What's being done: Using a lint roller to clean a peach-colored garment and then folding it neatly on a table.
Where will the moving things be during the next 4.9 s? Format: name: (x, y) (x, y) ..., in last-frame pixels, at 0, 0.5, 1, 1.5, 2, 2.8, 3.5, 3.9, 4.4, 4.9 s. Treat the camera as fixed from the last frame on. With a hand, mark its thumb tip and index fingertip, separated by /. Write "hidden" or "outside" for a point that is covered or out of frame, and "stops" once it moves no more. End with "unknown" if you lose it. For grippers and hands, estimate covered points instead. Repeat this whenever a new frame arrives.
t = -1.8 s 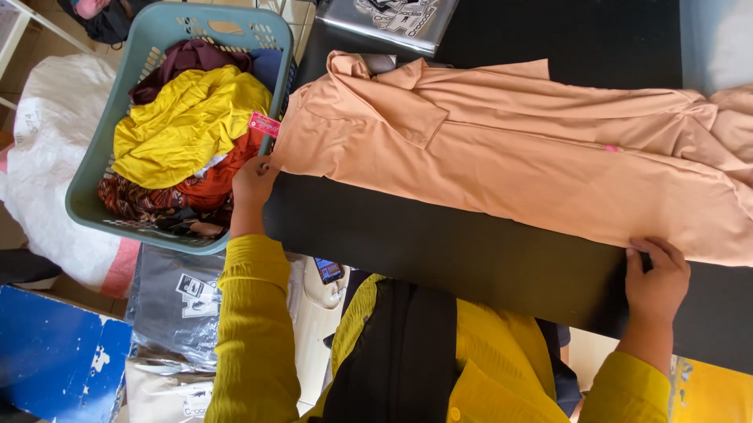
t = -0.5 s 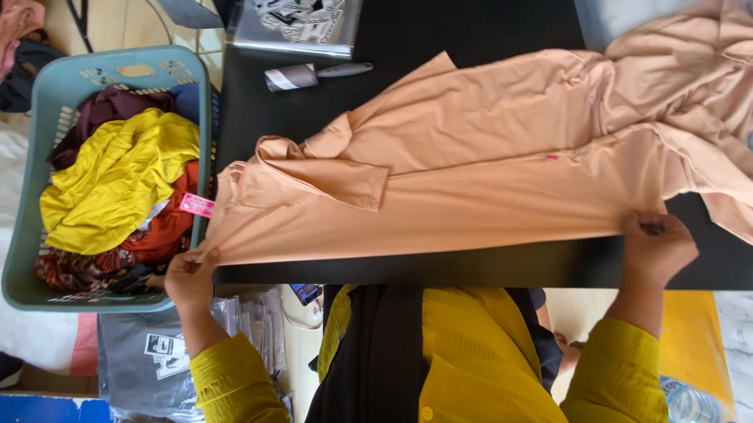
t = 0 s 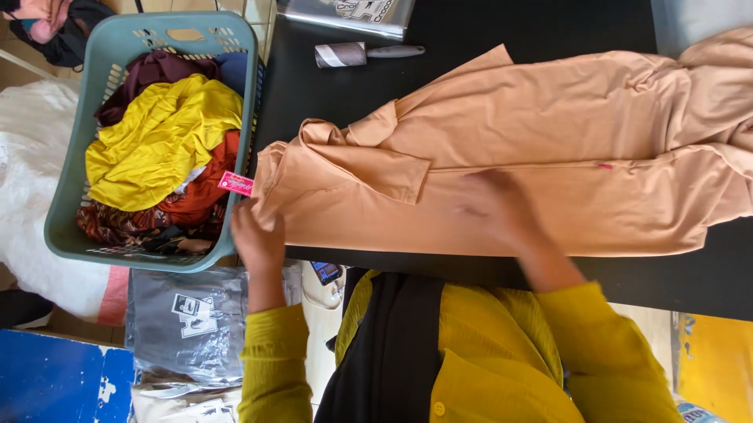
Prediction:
peach long-sleeved garment: (529, 159) (528, 161) (543, 161) (544, 162) (549, 162) (540, 161) (542, 162) (499, 151) (523, 157) (521, 179)
left hand: (276, 218)/(258, 203) (296, 204)/(267, 188) (285, 206)/(284, 201) (295, 228)/(299, 222) (347, 202)/(341, 185) (267, 244)/(245, 239) (260, 210)/(259, 202) (112, 187)/(91, 170) (347, 233)/(359, 215) (299, 216)/(308, 212)
right hand: (466, 207)/(470, 177) (505, 139)/(503, 135) (599, 180)/(601, 176) (615, 178)/(626, 170) (598, 196)/(608, 188) (629, 216)/(643, 209) (576, 225)/(604, 206) (455, 243)/(458, 206) (693, 266)/(742, 244) outside

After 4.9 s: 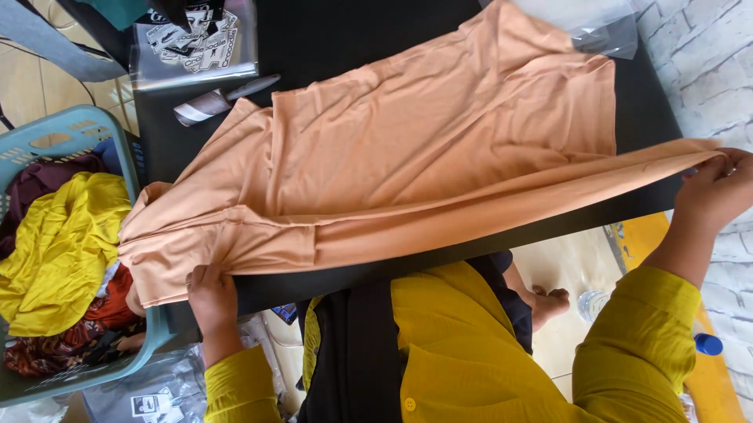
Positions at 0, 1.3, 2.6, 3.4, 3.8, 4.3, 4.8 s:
peach long-sleeved garment: (406, 165) (407, 163) (421, 166) (417, 164) (409, 156) (437, 152) (420, 157)
left hand: (219, 275)/(227, 268) (297, 202)/(285, 192) (339, 273)/(334, 263) (350, 264)/(333, 238) (304, 254)/(274, 229) (390, 250)/(372, 208) (242, 182)/(216, 174)
right hand: (725, 158)/(714, 154) (658, 100)/(675, 94) (626, 146)/(627, 135) unknown

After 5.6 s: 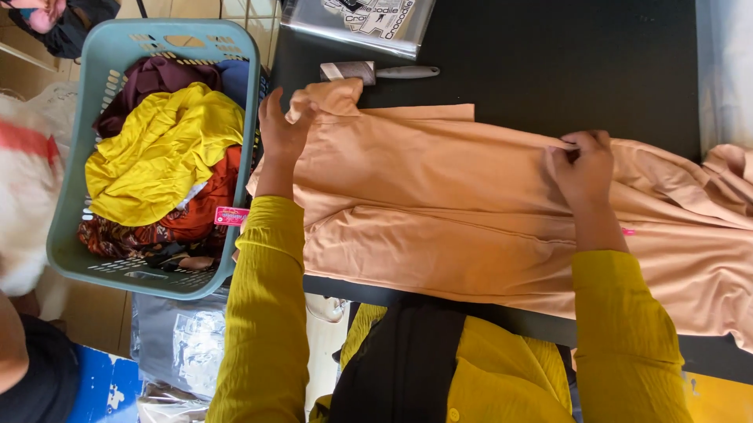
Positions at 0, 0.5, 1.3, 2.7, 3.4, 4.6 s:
peach long-sleeved garment: (529, 211) (519, 221) (518, 254) (536, 261) (548, 260) (551, 258)
left hand: (315, 105)/(279, 87) (290, 130)/(282, 123) (264, 238)/(265, 223) (269, 227)/(275, 222) (314, 209)/(312, 205) (345, 254)/(347, 252)
right hand: (557, 147)/(562, 139) (577, 163)/(578, 153) (588, 274)/(574, 260) (560, 303)/(566, 283) (579, 257)/(590, 244) (572, 243)/(581, 230)

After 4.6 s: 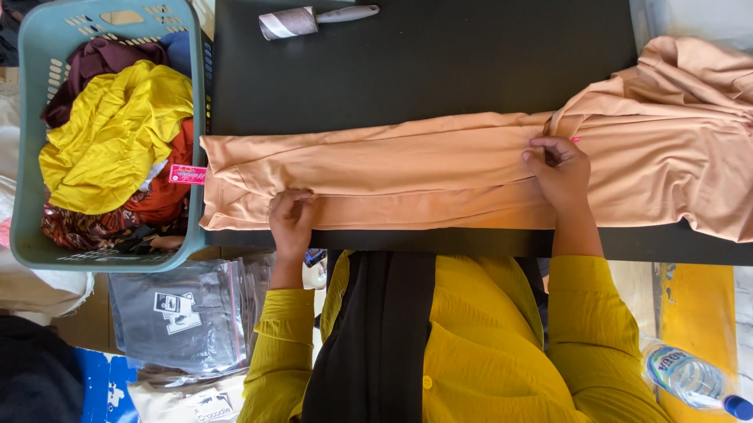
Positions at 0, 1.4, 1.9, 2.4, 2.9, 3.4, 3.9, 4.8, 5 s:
peach long-sleeved garment: (506, 170) (501, 172) (503, 168) (520, 170) (531, 172) (498, 163) (499, 156) (481, 179) (485, 177)
left hand: (309, 201)/(310, 197) (365, 256)/(367, 240) (442, 338)/(449, 341) (437, 241)/(435, 181) (353, 206)/(354, 168) (235, 202)/(225, 169) (382, 159)/(376, 122) (352, 187)/(359, 181) (365, 194)/(367, 182)
right hand: (527, 158)/(534, 143) (522, 155)/(527, 147) (521, 152)/(524, 145) (518, 155)/(523, 145) (464, 168)/(470, 145) (498, 128)/(516, 96) (671, 81)/(679, 66) outside outside

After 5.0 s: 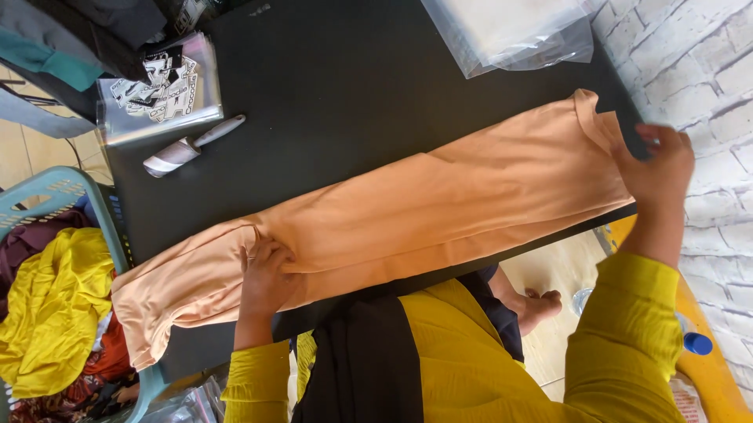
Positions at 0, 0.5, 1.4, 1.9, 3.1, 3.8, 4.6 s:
peach long-sleeved garment: (388, 221) (390, 219) (398, 220) (409, 212) (383, 223) (394, 219) (322, 257)
left hand: (294, 274)/(291, 263) (314, 259)/(298, 237) (350, 285)/(347, 253) (190, 348)/(183, 349) (242, 319)/(224, 320) (128, 325)/(145, 307) (45, 344)/(41, 308)
right hand: (617, 147)/(635, 129) (632, 77)/(623, 75) (552, 147)/(576, 118) (430, 201)/(438, 153) (334, 286)/(323, 270) (354, 269)/(341, 247) (448, 177)/(450, 144)

